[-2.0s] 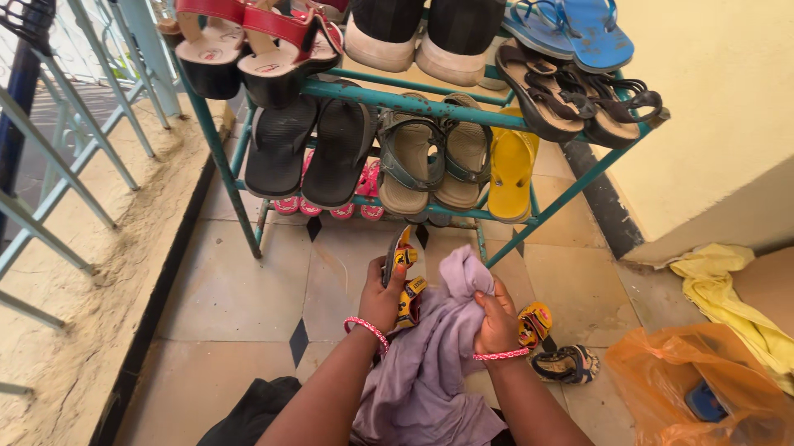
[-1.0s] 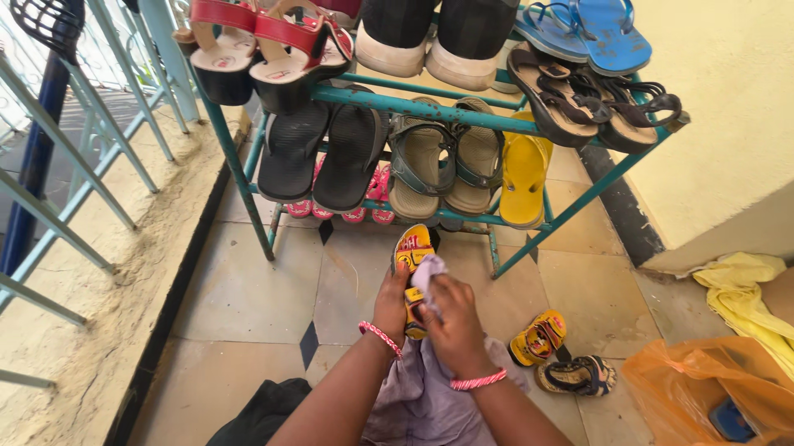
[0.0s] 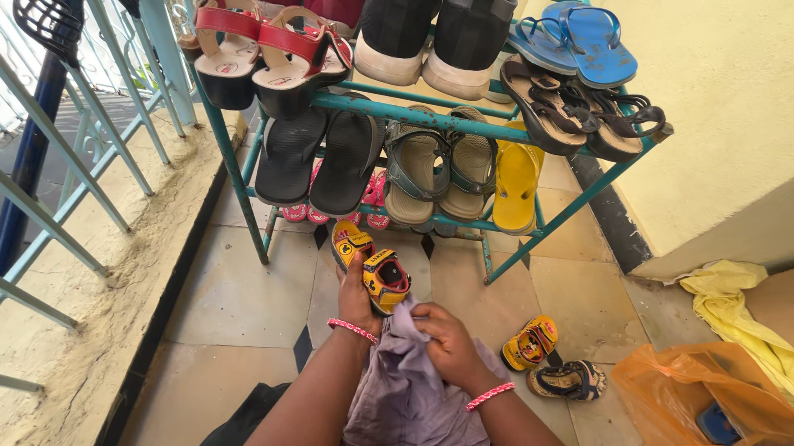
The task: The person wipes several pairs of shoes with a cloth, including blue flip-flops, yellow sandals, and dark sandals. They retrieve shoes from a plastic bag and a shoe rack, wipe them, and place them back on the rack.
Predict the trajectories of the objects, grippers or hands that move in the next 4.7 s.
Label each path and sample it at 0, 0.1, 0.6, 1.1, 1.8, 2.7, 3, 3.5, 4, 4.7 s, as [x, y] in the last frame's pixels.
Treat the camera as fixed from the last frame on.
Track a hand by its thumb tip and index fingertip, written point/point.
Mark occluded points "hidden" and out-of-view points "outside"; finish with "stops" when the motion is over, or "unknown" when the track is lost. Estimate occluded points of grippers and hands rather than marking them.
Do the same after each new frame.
yellow child's sandal: [372, 265] [375, 265] [391, 269] [426, 333] [432, 314] [424, 307] [391, 285] [412, 284] [394, 286] [425, 315]
lilac cloth: [412, 384] [411, 379] [424, 381] [465, 369] [459, 385] [453, 387] [435, 375] [434, 387] [435, 373] [450, 368]
left hand: [354, 254]/[362, 247] [362, 256]/[359, 249] [383, 268]/[376, 253] [422, 318]/[430, 301] [421, 316]/[427, 298] [418, 287]/[436, 291] [378, 270]/[393, 268] [395, 269]/[405, 265] [416, 283]/[397, 280] [427, 308]/[428, 292]
right hand: [433, 339]/[411, 316] [435, 333]/[418, 306] [442, 326]/[426, 305] [459, 309]/[449, 290] [457, 314]/[447, 301] [455, 317]/[450, 281] [467, 309]/[454, 305] [427, 329]/[419, 307] [459, 302]/[466, 291] [481, 308]/[474, 283]

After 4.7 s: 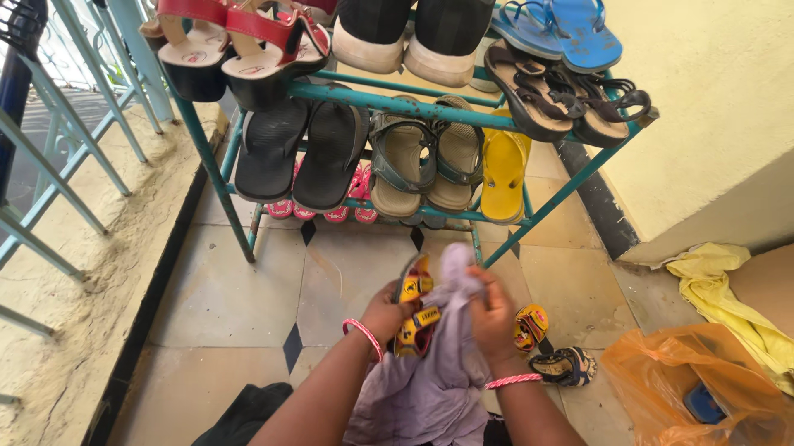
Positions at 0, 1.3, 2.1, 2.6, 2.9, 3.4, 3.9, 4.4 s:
yellow child's sandal: [416, 307] [410, 294] [365, 283] [394, 306] [402, 282] [552, 85] [484, 76] [504, 76]
left hand: [417, 301]/[418, 284] [410, 282]/[418, 281] [354, 268]/[352, 265] [378, 284]/[386, 287] [366, 270]/[399, 266] [355, 260]/[367, 260] [362, 266]/[369, 263] [382, 280]/[385, 271]
right hand: [470, 298]/[463, 274] [447, 302]/[442, 273] [458, 324]/[445, 313] [401, 344]/[416, 299] [425, 328]/[439, 310] [551, 140]/[587, 120] [472, 123]/[499, 80] [526, 181]/[525, 164]

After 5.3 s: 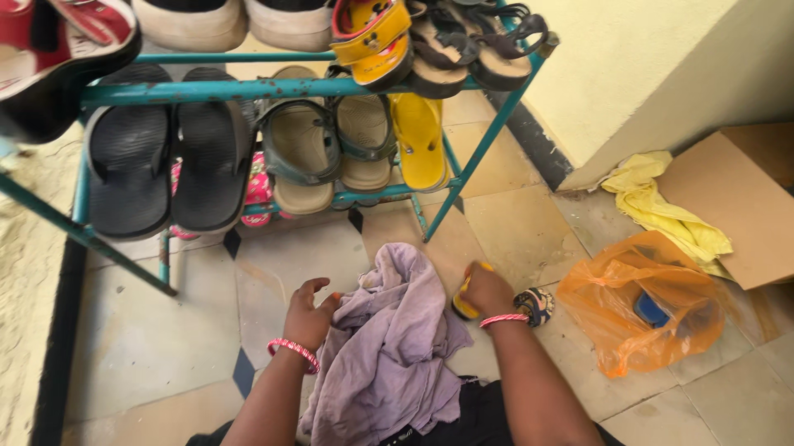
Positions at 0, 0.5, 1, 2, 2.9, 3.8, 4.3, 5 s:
yellow child's sandal: [471, 291] [328, 286] [337, 306] [347, 305] [356, 297] [350, 330] [351, 318] [306, 287]
lilac cloth: [387, 347] [387, 347] [390, 347] [367, 357] [372, 346] [373, 361] [365, 349] [369, 345]
left hand: [336, 296]/[325, 281] [331, 273]/[341, 264] [345, 298]/[348, 280] [354, 293]/[339, 276] [349, 308]/[344, 289] [355, 308]/[354, 289] [347, 293]/[353, 294] [301, 271]/[298, 273]
right hand: [461, 296]/[468, 275] [362, 324]/[366, 310] [435, 256]/[434, 262] [382, 282]/[378, 265] [406, 277]/[398, 254] [384, 305]/[365, 281] [383, 308]/[365, 283] [410, 271]/[395, 261]

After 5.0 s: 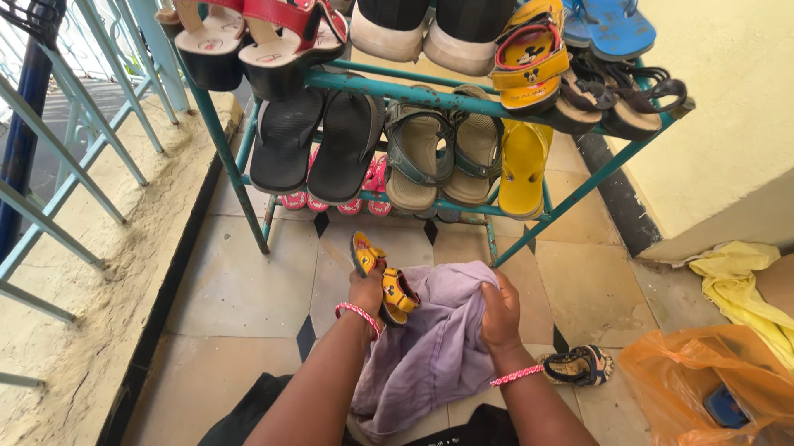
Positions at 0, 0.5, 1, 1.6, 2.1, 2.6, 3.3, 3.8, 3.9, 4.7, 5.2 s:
yellow child's sandal: [383, 279] [381, 270] [397, 273] [379, 260] [389, 259] [389, 260] [407, 276] [413, 269] [412, 272] [418, 274] [412, 269]
lilac cloth: [432, 344] [412, 349] [429, 355] [408, 351] [413, 360] [419, 355] [423, 353] [420, 374] [419, 374] [415, 383] [415, 384]
left hand: [381, 265]/[374, 267] [396, 268]/[402, 268] [387, 257]/[397, 254] [371, 251]/[384, 248] [368, 259]/[399, 253] [361, 256]/[394, 249] [403, 266]/[397, 251] [403, 259]/[404, 245] [404, 261]/[404, 249] [392, 265]/[415, 264] [399, 262]/[406, 254]
right hand: [483, 287]/[469, 275] [429, 328]/[411, 318] [469, 281]/[475, 281] [405, 349]/[408, 302] [408, 344]/[401, 297] [435, 304]/[435, 283] [467, 286]/[467, 288] [400, 355]/[409, 304] [400, 350]/[404, 302] [413, 336]/[413, 294] [408, 329]/[412, 296]

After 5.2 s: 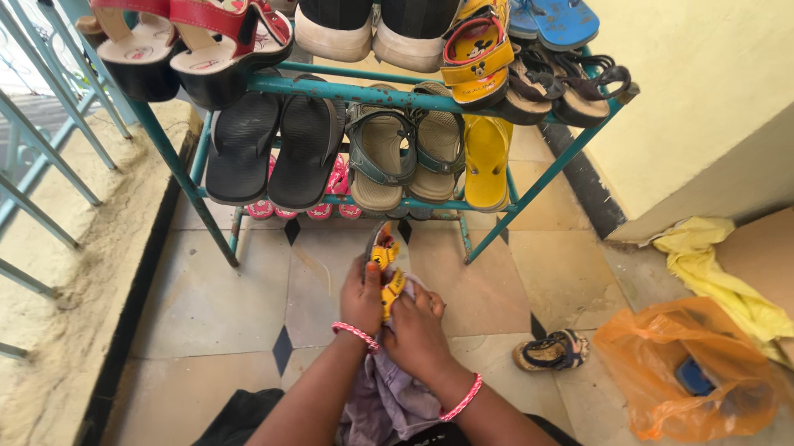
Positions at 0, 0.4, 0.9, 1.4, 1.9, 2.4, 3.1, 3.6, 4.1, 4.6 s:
yellow child's sandal: [386, 268] [361, 255] [374, 263] [342, 266] [355, 267] [363, 268] [374, 283] [405, 314] [401, 312] [366, 280]
lilac cloth: [395, 384] [399, 360] [389, 374] [385, 377] [391, 385] [394, 362] [401, 368] [415, 371] [425, 357] [371, 414]
left hand: [371, 261]/[380, 253] [333, 239]/[347, 233] [346, 252]/[363, 242] [311, 269]/[332, 261] [331, 269]/[331, 264] [333, 260]/[364, 248] [349, 259]/[381, 262] [409, 302]/[415, 289] [396, 289]/[411, 289] [350, 267]/[375, 252]
right hand: [385, 328]/[387, 295] [438, 306]/[416, 298] [410, 318]/[393, 294] [395, 327]/[377, 306] [402, 324]/[379, 302] [425, 292]/[423, 270] [425, 305]/[411, 287] [456, 300]/[436, 289] [460, 294]/[444, 277] [398, 345]/[397, 279]

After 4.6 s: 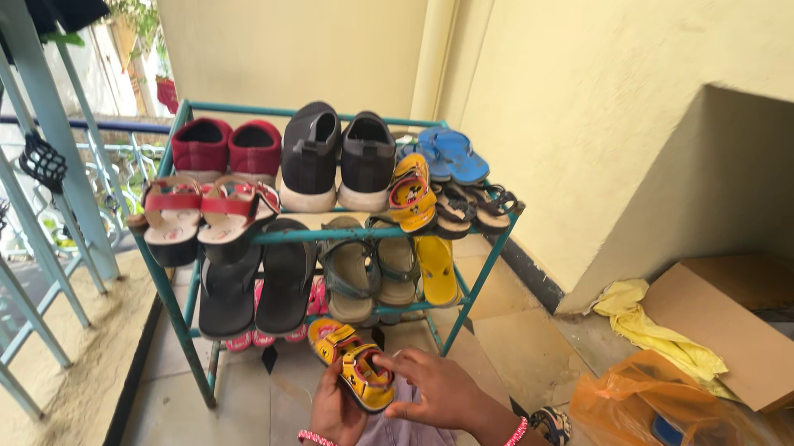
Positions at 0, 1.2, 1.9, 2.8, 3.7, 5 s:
yellow child's sandal: [354, 364] [402, 334] [367, 345] [356, 326] [452, 182] [430, 189]
dark patterned child's sandal: [550, 425] [550, 425] [550, 425] [550, 425] [550, 425] [522, 432]
left hand: [337, 357]/[356, 340] [352, 390]/[383, 343] [349, 362]/[359, 335] [325, 355]/[356, 327] [344, 352]/[346, 344] [372, 386]/[360, 371]
right hand: [390, 413]/[379, 357] [450, 347]/[445, 332] [406, 241]/[409, 182] [376, 395]/[374, 341] [456, 209]/[469, 187] [514, 404]/[520, 401]

